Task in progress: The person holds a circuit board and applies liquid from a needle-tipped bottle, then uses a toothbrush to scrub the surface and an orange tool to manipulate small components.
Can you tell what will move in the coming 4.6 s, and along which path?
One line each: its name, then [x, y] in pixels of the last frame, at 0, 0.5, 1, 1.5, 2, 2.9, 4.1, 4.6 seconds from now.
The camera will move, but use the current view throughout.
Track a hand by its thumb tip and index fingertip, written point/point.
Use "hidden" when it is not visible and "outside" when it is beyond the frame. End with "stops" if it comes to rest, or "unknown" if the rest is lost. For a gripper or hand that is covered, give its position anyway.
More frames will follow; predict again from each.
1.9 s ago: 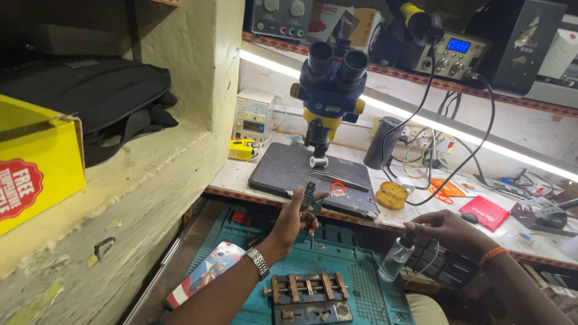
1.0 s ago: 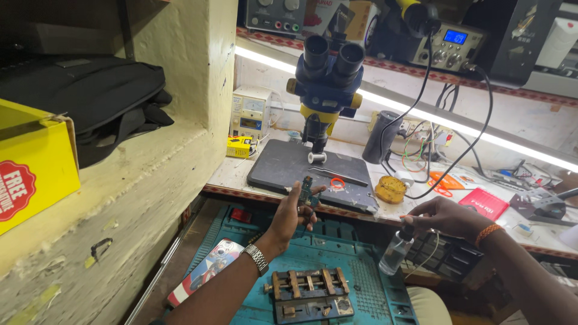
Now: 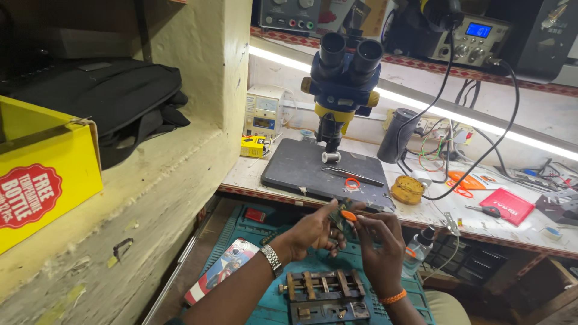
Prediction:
small green circuit board: [340, 219] [347, 226] [346, 226] [346, 222] [340, 216] [333, 210] [313, 190] [313, 190]
orange toothbrush: [372, 230] [380, 232] [376, 236] [370, 243] [370, 242] [372, 241] [351, 254] [356, 251]
left hand: [333, 201]/[358, 208] [339, 209]/[357, 227] [342, 207]/[367, 212] [341, 208]/[364, 211] [333, 200]/[358, 199] [327, 197]/[350, 196] [293, 181]/[317, 170] [292, 183]/[318, 173]
right hand: [358, 225]/[360, 219] [365, 225]/[369, 223] [362, 230]/[365, 231] [352, 236]/[355, 233] [354, 236]/[357, 236] [358, 234]/[361, 231] [337, 246]/[338, 246] [343, 241]/[346, 240]

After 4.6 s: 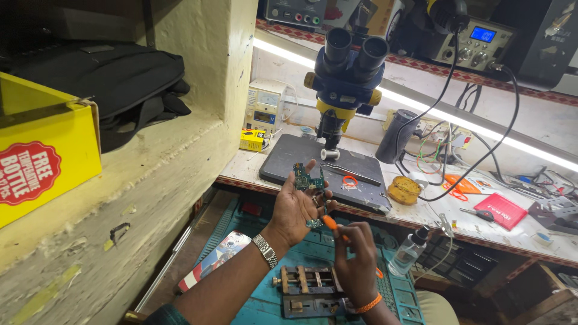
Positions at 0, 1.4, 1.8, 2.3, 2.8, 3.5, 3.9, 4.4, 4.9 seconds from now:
small green circuit board: [309, 181] [308, 188] [309, 189] [308, 190] [307, 190] [330, 195] [332, 212] [331, 213] [335, 218]
orange toothbrush: [350, 244] [355, 241] [351, 240] [355, 238] [365, 238] [369, 236] [361, 235] stops
left hand: [288, 173]/[314, 164] [289, 182]/[318, 177] [290, 182]/[321, 176] [290, 183]/[321, 178] [288, 183]/[318, 178] [326, 194]/[329, 195] [328, 191]/[346, 206] [319, 193]/[353, 202] [324, 197]/[354, 207]
right hand: [337, 233]/[340, 232] [329, 242]/[330, 240] [330, 244]/[328, 242] [334, 240]/[334, 237] [345, 236]/[345, 233] [363, 230]/[369, 219] [354, 230]/[357, 222] [353, 231]/[356, 230] [359, 225]/[361, 230]

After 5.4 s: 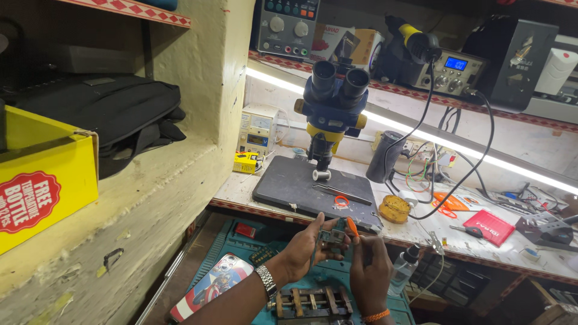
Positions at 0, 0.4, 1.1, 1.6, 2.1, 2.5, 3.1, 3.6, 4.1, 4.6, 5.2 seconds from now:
small green circuit board: [331, 237] [330, 239] [330, 238] [333, 232] [334, 231] [334, 234] [337, 235] [337, 237] [333, 233] [323, 227] [326, 230]
orange toothbrush: [362, 248] [358, 249] [347, 259] [341, 261] [343, 259] [344, 259] [344, 263] [347, 264] [344, 266] [350, 261] [347, 265]
left hand: [320, 213]/[349, 223] [320, 213]/[350, 222] [320, 212]/[349, 223] [317, 210]/[347, 217] [318, 213]/[345, 221] [317, 215]/[345, 223] [321, 219]/[350, 227] [322, 218]/[349, 222] [314, 216]/[344, 219] [303, 207]/[336, 211] [307, 209]/[340, 215]
right hand: [358, 239]/[361, 245] [352, 242]/[354, 245] [338, 255]/[342, 253] [333, 256]/[334, 254] [335, 254]/[339, 254] [336, 257]/[335, 254] [336, 253]/[340, 253] [337, 259]/[341, 255] [334, 259]/[337, 256] [340, 256]/[341, 255] [337, 260]/[338, 257]

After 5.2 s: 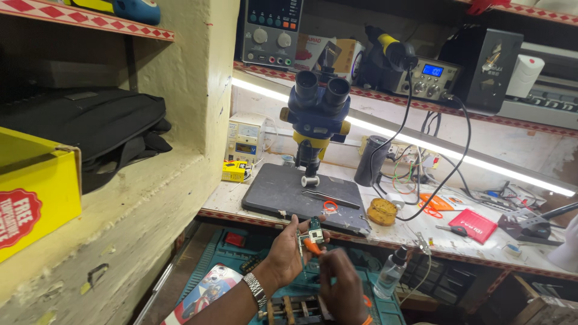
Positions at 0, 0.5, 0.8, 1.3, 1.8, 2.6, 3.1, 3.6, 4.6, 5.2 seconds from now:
orange toothbrush: [333, 268] [337, 265] [350, 258] [350, 260] [344, 259] [350, 260] stops
left hand: [293, 215]/[325, 219] [283, 216]/[315, 218] [309, 217]/[315, 227] [314, 226]/[317, 237] [317, 229]/[321, 239] [313, 227]/[317, 237] [317, 229]/[321, 239] [312, 227]/[312, 235] [317, 232]/[321, 243] [313, 230]/[317, 238]

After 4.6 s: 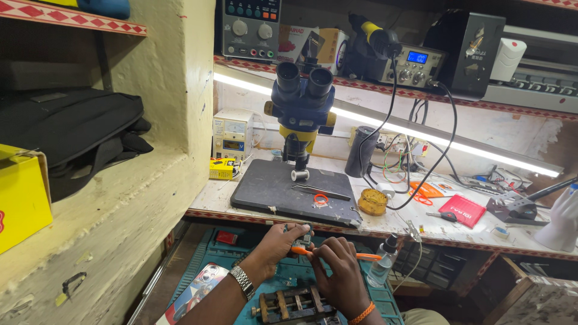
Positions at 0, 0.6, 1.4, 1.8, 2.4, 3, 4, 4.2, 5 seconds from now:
small green circuit board: [304, 239] [302, 237] [298, 234] [299, 238] [302, 243] [305, 249] [298, 239] [294, 229] [286, 218]
orange toothbrush: [336, 254] [340, 254] [322, 266] [313, 272] [313, 272] [313, 272] [313, 272] [310, 269] [323, 246]
metal circuit board holder clamp: [297, 311] [297, 311] [297, 311] [292, 313] [308, 262] [261, 183] [257, 186] stops
left hand: [307, 226]/[311, 236] [303, 224]/[307, 232] [301, 222]/[304, 231] [304, 223]/[306, 234] [306, 235]/[307, 234] [313, 239]/[310, 243] [304, 228]/[302, 234] [298, 213]/[299, 221] [285, 204]/[288, 213]
right hand: [309, 256]/[315, 257] [312, 254]/[322, 259] [301, 287]/[305, 271] [297, 324]/[297, 293] [318, 253]/[312, 241] [269, 176]/[265, 180] [321, 231]/[322, 231] [313, 253]/[318, 251] [312, 239]/[314, 229]

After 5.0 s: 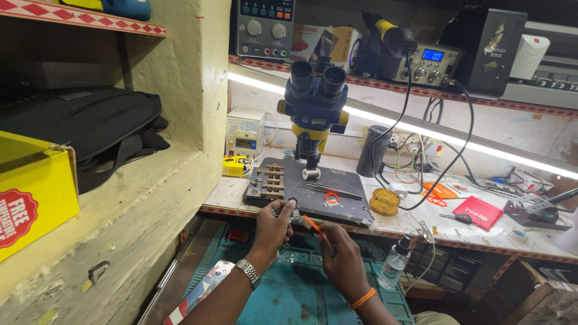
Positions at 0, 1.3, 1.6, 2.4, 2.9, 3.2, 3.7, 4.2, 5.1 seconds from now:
small green circuit board: [294, 215] [297, 224] [299, 226] stops
left hand: [293, 201]/[296, 210] [297, 207]/[301, 218] [300, 209]/[304, 219] [298, 208]/[302, 216] [300, 209]/[304, 219] [301, 210]/[304, 220] stops
right hand: [320, 236]/[322, 227] [312, 241]/[321, 243] stops

